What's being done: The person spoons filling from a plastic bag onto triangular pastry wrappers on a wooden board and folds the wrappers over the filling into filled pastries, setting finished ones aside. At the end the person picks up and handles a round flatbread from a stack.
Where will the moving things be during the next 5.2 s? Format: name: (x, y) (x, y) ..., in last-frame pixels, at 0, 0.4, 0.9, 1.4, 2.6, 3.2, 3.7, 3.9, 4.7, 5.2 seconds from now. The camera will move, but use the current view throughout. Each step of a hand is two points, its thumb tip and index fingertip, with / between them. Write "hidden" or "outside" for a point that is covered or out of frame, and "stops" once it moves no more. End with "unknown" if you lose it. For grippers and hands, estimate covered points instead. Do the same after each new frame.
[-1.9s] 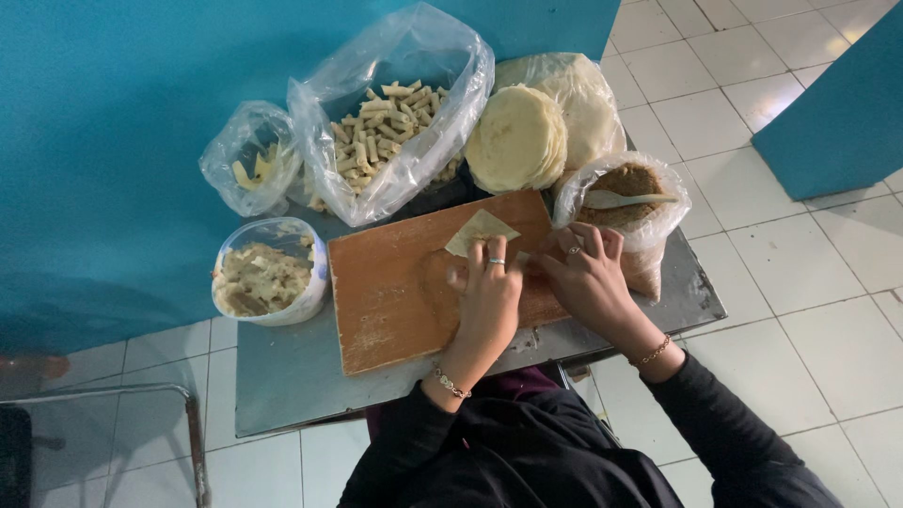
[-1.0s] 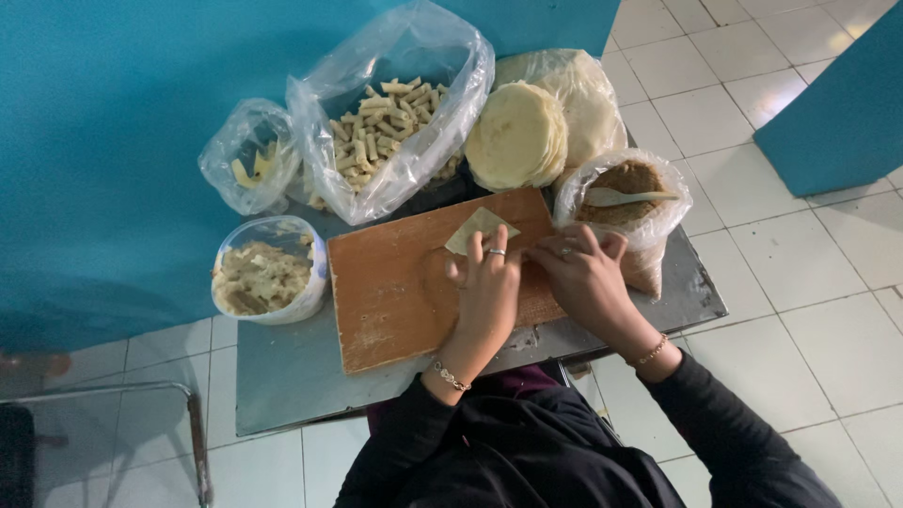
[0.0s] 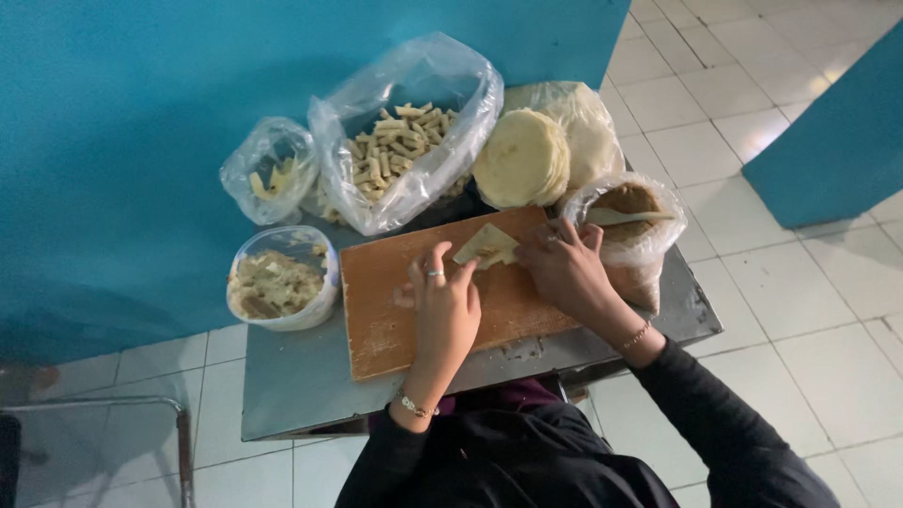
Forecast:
small rolled pastry: (485, 303) (462, 321) hidden hidden hidden hidden hidden hidden hidden hidden
left hand: (469, 286)/(474, 262) (412, 314)/(415, 305) (443, 295)/(437, 292) (463, 254)/(455, 250) (476, 241)/(474, 235) (490, 244)/(490, 234) (496, 252)/(492, 245) (490, 274)/(492, 249) (494, 257)/(495, 247) (485, 249)/(488, 238)
right hand: (527, 263)/(519, 253) (492, 319)/(472, 292) (469, 188)/(452, 164) (520, 250)/(530, 242) (515, 243)/(518, 229) (506, 251)/(510, 206) (510, 256)/(497, 216) (510, 258)/(504, 217) (510, 247)/(507, 236) (501, 251)/(497, 241)

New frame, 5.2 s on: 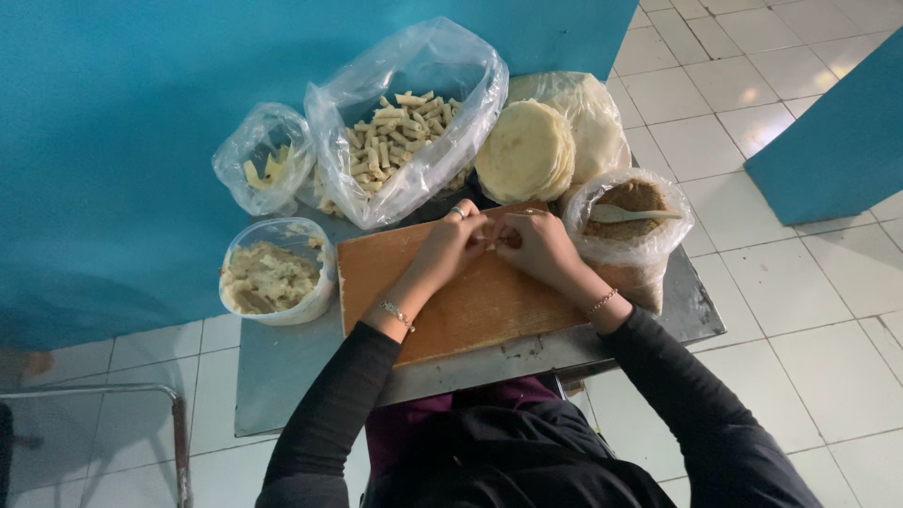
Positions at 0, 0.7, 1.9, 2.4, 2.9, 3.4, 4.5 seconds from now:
triangular pastry wrapper with filling: (491, 234) (491, 229) (489, 227) (488, 228) (485, 223) (483, 214) hidden
left hand: (484, 243)/(488, 231) (486, 248)/(479, 244) (486, 241)/(484, 236) (487, 232)/(484, 229) (473, 231)/(487, 220) (461, 253)/(471, 235) (290, 319)/(287, 307)
right hand: (501, 245)/(497, 235) (501, 248)/(500, 241) (501, 237)/(499, 232) (501, 241)/(494, 226) (506, 228)/(493, 219) (504, 222)/(490, 207) (437, 175)/(426, 151)

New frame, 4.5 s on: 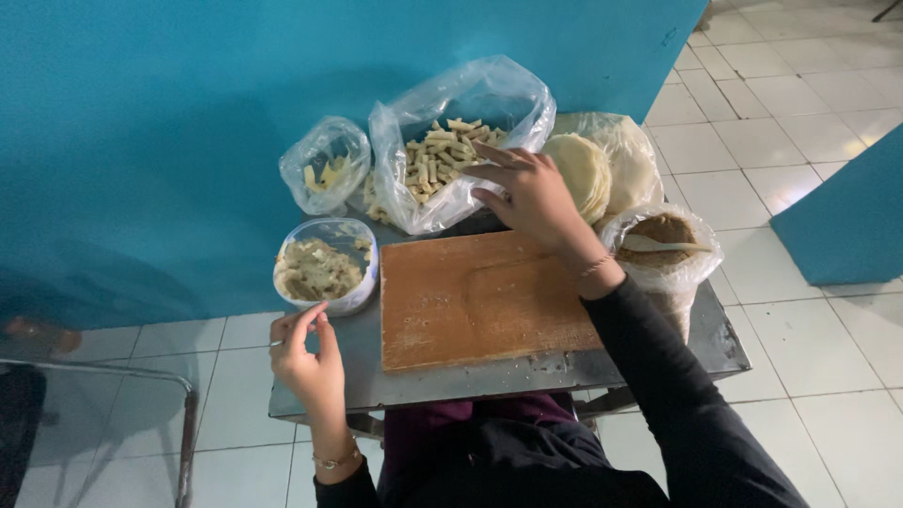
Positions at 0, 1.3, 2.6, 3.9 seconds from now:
stack of round flatbreads: (578, 174) (556, 177) (497, 303) (592, 276)
left hand: (323, 317)/(322, 305) (324, 321)/(332, 306) (451, 314)/(436, 281) (393, 318)/(391, 313)
right hand: (478, 195)/(470, 172) (545, 168)/(567, 150) (475, 356)/(483, 302) (632, 268)/(620, 260)

